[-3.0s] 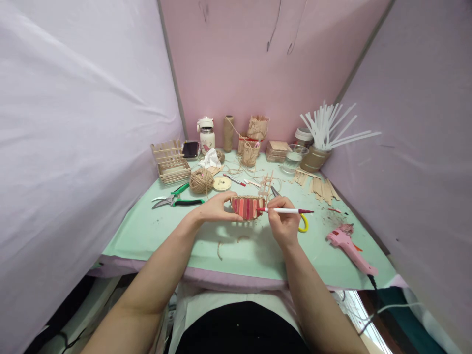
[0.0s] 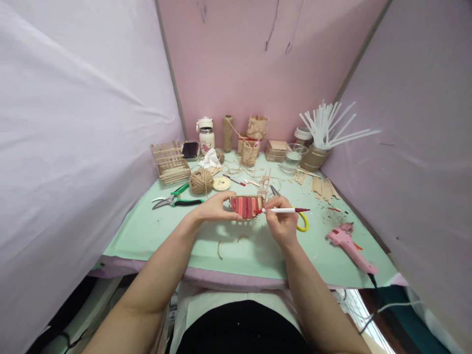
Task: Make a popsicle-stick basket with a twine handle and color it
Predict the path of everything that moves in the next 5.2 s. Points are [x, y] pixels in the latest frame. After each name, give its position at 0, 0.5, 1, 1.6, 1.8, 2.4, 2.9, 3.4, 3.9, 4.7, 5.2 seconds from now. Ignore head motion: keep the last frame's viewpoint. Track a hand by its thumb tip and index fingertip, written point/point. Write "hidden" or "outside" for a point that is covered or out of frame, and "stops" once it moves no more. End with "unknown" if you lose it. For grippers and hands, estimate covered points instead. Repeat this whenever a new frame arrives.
right hand: [267, 208]/[267, 212] [266, 208]/[266, 211] [267, 207]/[267, 211] [267, 206]/[267, 207] stops

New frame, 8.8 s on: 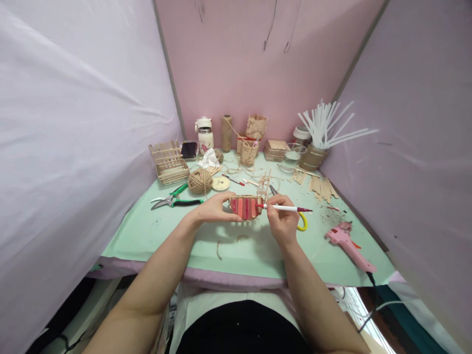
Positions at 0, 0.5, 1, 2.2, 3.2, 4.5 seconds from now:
right hand: [268, 204]/[268, 207] [266, 208]/[268, 214] [267, 207]/[269, 212] [265, 210]/[266, 215] stops

